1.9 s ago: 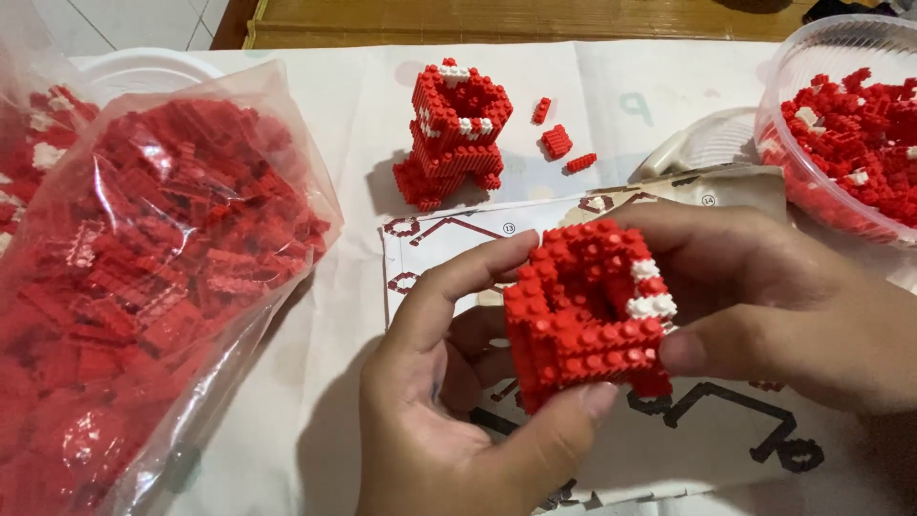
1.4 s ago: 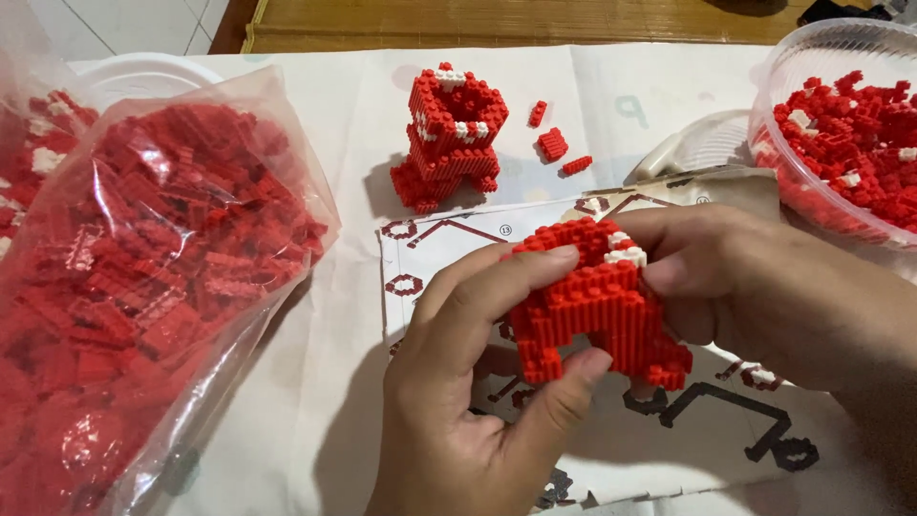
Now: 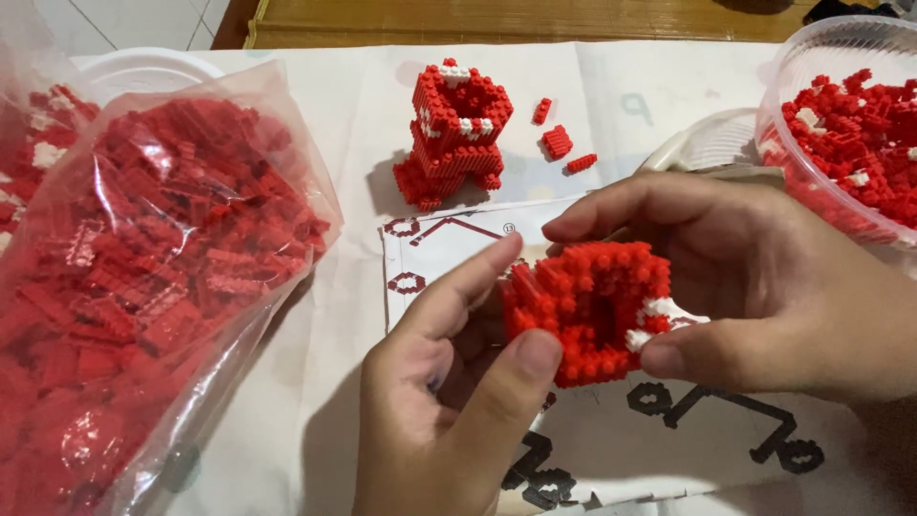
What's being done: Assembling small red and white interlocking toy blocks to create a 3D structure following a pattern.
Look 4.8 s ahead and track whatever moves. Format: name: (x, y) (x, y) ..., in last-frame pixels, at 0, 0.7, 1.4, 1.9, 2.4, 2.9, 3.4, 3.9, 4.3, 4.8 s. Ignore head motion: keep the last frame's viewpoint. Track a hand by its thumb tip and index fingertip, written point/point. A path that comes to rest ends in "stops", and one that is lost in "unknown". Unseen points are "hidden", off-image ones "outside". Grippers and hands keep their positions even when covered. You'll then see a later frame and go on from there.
hollow red and white block assembly: (590, 312) (598, 315) (633, 279) (652, 155) (670, 157) (727, 146) (748, 159) (733, 153) (721, 151) (749, 130)
left hand: (538, 337)/(516, 246) (625, 403)/(568, 248) (682, 200)/(624, 174) (602, 100)/(625, 118) (649, 117)/(650, 111) (692, 211)/(678, 63) (723, 275)/(718, 104) (740, 259)/(747, 138) (704, 250)/(711, 146) (720, 232)/(723, 29)
right hand: (646, 356)/(559, 236) (634, 248)/(587, 243) (659, 221)/(573, 212) (703, 132)/(668, 125) (751, 119)/(655, 109) (727, 212)/(741, 53) (702, 232)/(824, 28) (675, 232)/(760, 39) (670, 231)/(766, 32) (716, 219)/(809, 13)

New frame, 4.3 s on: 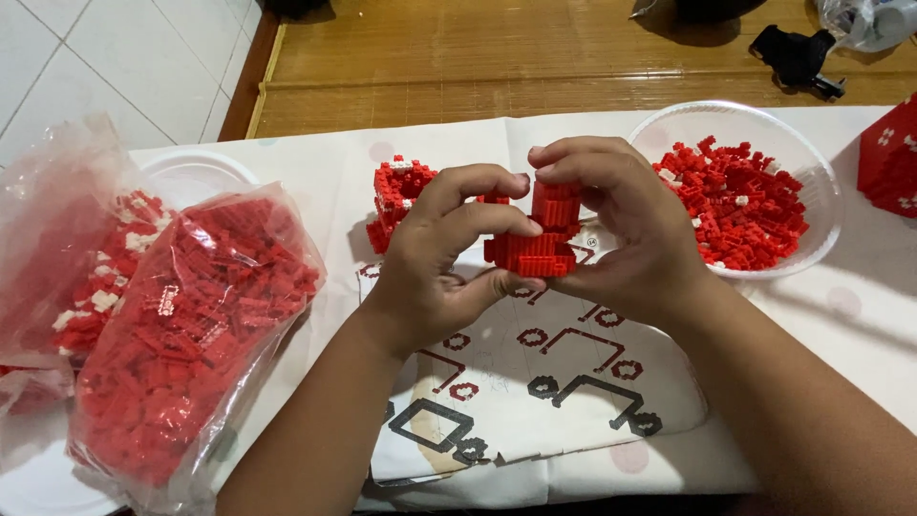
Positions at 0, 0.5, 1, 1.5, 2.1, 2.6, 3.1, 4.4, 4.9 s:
hollow red and white block assembly: (539, 234) (545, 226) (545, 227) (543, 230) (528, 227) (515, 230) (517, 230) (530, 216) (529, 222)
left hand: (540, 293)/(531, 232) (539, 283)/(516, 175) (536, 293)/(521, 194) (515, 284)/(510, 195) (504, 280)/(506, 195) (522, 275)/(499, 214) (523, 281)/(500, 225) (534, 281)/(505, 203) (529, 281)/(498, 218)
right hand: (522, 281)/(544, 173) (540, 275)/(564, 163) (535, 277)/(560, 167) (534, 275)/(556, 174) (530, 274)/(534, 175) (541, 264)/(539, 202) (542, 255)/(542, 208) (561, 246)/(551, 202) (536, 263)/(548, 223)

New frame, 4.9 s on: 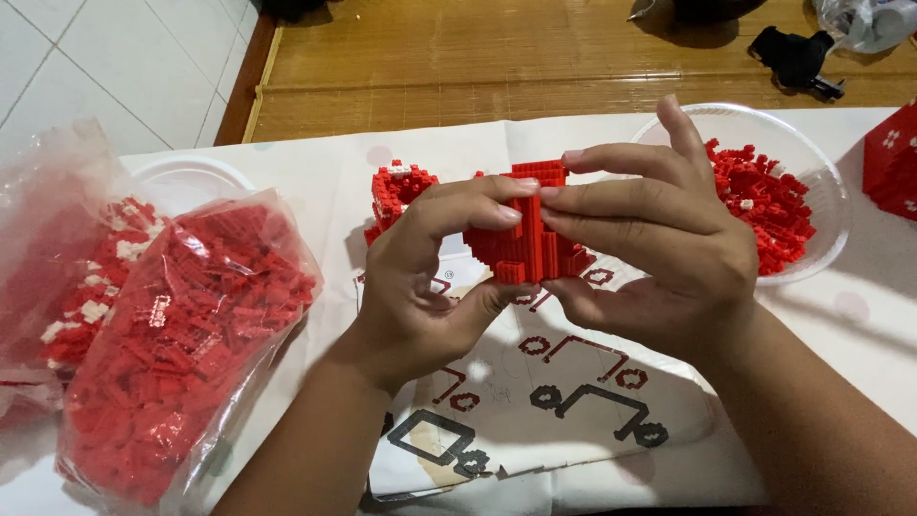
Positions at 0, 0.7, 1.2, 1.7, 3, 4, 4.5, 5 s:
hollow red and white block assembly: (530, 229) (518, 209) (525, 225) (514, 241) (487, 213) (514, 244) (513, 254) (519, 253)
printed pattern instruction sheet: (524, 354) (524, 354) (524, 354) (524, 354) (551, 390) (560, 381) stops
left hand: (530, 290)/(498, 226) (496, 213)/(482, 145) (547, 277)/(525, 169) (514, 226)/(521, 217) (505, 234)/(489, 183) (520, 278)/(514, 225) (551, 298)/(541, 236) (580, 294)/(566, 230)
right hand: (537, 271)/(549, 231) (561, 222)/(537, 165) (563, 211)/(530, 197) (540, 229)/(509, 219) (575, 418)/(549, 329) (684, 270)/(677, 253) (673, 278)/(667, 266) (673, 276)/(671, 268)

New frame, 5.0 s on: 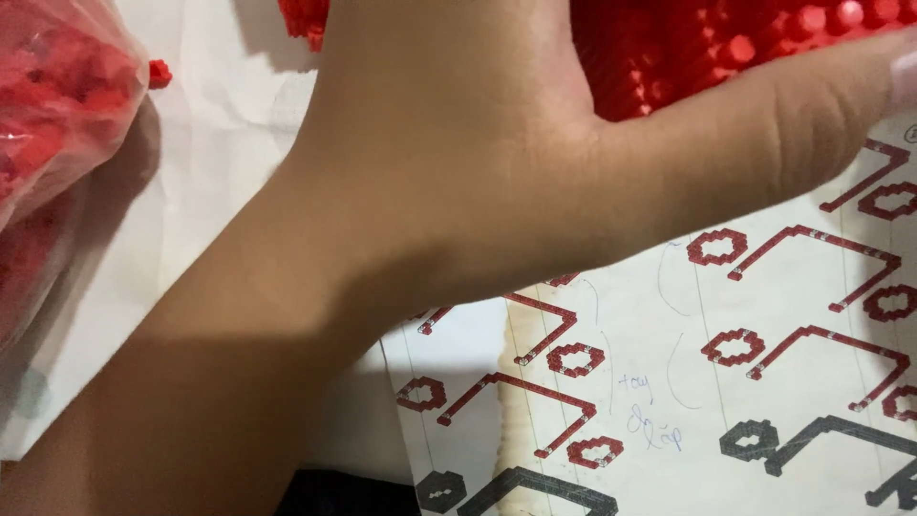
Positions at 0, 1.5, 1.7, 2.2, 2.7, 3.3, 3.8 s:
hollow red and white block assembly: (702, 36) outside outside (742, 74) (608, 0) outside outside
left hand: (894, 178)/outside (762, 119)/outside (724, 140)/outside (705, 36)/(715, 8) (715, 75)/(714, 57) outside outside
right hand: (827, 144)/(828, 130) (726, 314)/(734, 292) (731, 291)/(744, 262) (746, 320)/(751, 265) (763, 325)/(765, 265) (761, 326)/(753, 276) (770, 325)/(748, 295)

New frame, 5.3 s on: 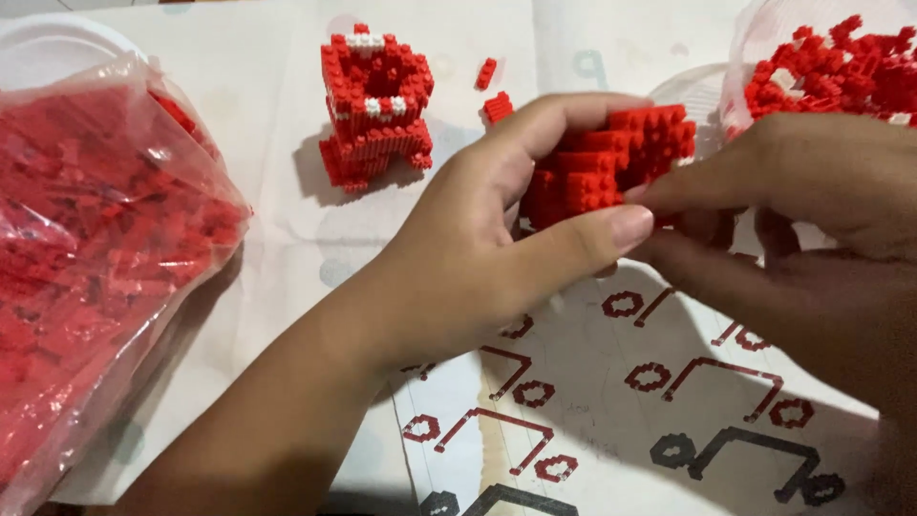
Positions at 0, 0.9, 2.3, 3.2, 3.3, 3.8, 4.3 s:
hollow red and white block assembly: (609, 165) (552, 109) (555, 161) (591, 179) (590, 179) (590, 185) (599, 176)
small white brick: hidden hidden (822, 152) (607, 226) (607, 224) (610, 218) (619, 229)
left hand: (644, 203)/(653, 125) (553, 156)/(563, 80) (498, 115)/(567, 119) (615, 212)/(623, 155) (611, 209)/(623, 149) (588, 182)/(617, 146) (572, 214)/(612, 135)
right hand: (647, 248)/(638, 216) (796, 139)/(797, 122) (831, 128)/(854, 103) (624, 248)/(619, 206) (622, 248)/(625, 196) (608, 233)/(629, 199) (624, 249)/(653, 202)

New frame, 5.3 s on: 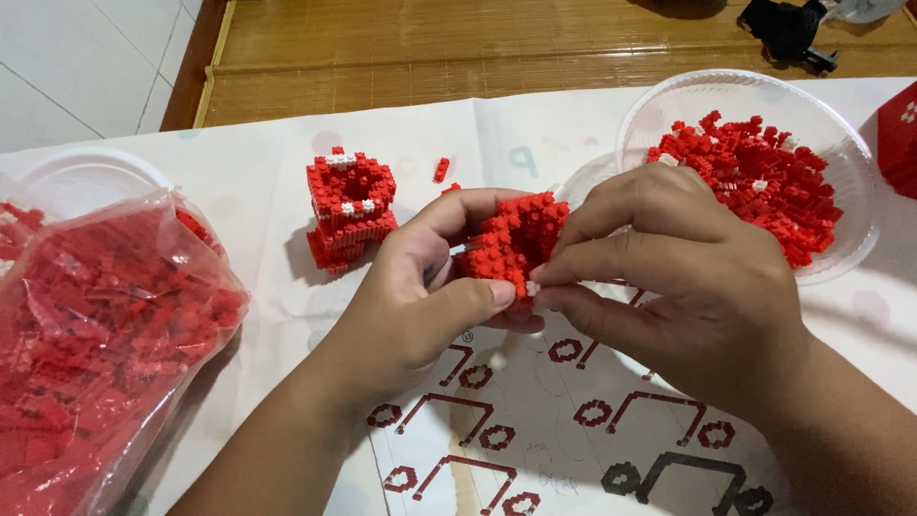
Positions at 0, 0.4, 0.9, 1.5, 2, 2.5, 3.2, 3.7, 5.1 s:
hollow red and white block assembly: (516, 248) (512, 248) (507, 246) (502, 249) (516, 224) (517, 225) (506, 233) (502, 238) (512, 191)
small white brick: (533, 288) (537, 286) (525, 288) (511, 290) (530, 273) (539, 270) (532, 277) (531, 283) (524, 222)
left hand: (507, 283)/(530, 207) (515, 286)/(530, 208) (516, 287)/(526, 213) (501, 285)/(520, 214) (491, 268)/(496, 175) (506, 282)/(492, 157) (515, 283)/(500, 196) (514, 292)/(493, 199) (493, 222)/(495, 174)
right hand: (544, 301)/(550, 271) (552, 303)/(559, 272) (550, 296)/(552, 272) (526, 305)/(528, 272) (552, 283)/(551, 165) (568, 260)/(556, 181) (543, 286)/(529, 191) (541, 292)/(527, 193) (566, 226)/(583, 188)

